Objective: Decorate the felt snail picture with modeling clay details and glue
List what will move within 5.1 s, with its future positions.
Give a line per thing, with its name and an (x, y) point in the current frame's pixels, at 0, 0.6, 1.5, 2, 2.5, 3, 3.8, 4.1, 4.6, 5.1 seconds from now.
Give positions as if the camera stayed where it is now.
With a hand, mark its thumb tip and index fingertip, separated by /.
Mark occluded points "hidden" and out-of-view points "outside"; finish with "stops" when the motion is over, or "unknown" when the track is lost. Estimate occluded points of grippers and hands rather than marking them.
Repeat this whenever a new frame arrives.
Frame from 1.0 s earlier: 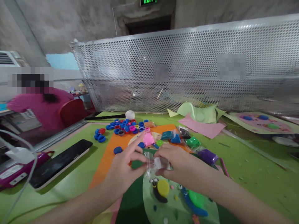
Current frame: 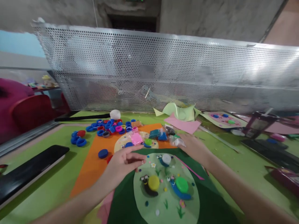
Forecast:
left hand: (144, 160)/(143, 147) (141, 158)/(142, 146) (143, 163)/(147, 146) (133, 155)/(134, 131) (124, 182)/(132, 148) (124, 180)/(133, 148) (122, 182)/(131, 150) (123, 182)/(133, 151) (123, 182)/(134, 152) (124, 183)/(137, 154)
right hand: (178, 143)/(176, 136) (177, 148)/(171, 145) (175, 152)/(169, 152) (167, 161)/(156, 156) (159, 167)/(142, 163) (161, 169)/(142, 165) (159, 169)/(138, 161) (163, 170)/(137, 160) (163, 171)/(139, 160) (164, 172)/(140, 161)

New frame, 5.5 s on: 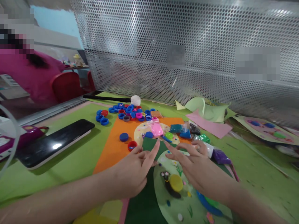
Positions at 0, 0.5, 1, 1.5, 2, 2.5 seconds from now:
right hand: (185, 165)/(165, 151) (181, 166)/(160, 152) (186, 169)/(159, 155) (188, 170)/(163, 152) (184, 171)/(163, 147) (186, 170)/(163, 148)

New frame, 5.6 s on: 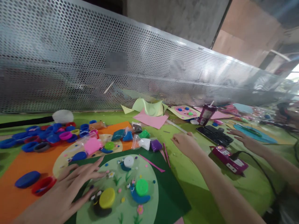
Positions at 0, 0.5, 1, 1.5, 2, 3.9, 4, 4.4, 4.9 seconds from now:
small plastic bag of white clay: (144, 144) (143, 144) (111, 168) (108, 182) (106, 192) (154, 137) stops
right hand: (170, 142)/(171, 137) (141, 148)/(141, 138) (115, 177)/(111, 166) (111, 191)/(106, 177) (109, 204)/(103, 187) (155, 142)/(158, 136) (155, 142)/(158, 137) (157, 140)/(159, 135) (146, 145)/(144, 138)

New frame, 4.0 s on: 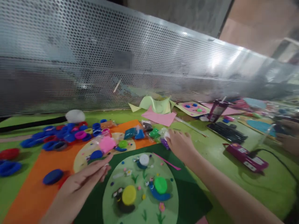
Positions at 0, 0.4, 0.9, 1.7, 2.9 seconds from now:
right hand: (167, 138)/(169, 133) (169, 136)/(170, 132) (159, 141)/(157, 135) (155, 148)/(150, 143) (157, 155)/(154, 157)

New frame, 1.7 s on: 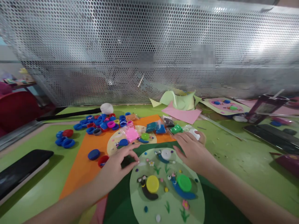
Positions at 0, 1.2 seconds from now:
left hand: (136, 159)/(140, 149) (126, 183)/(136, 166)
right hand: (177, 144)/(172, 138) (180, 151)/(176, 153)

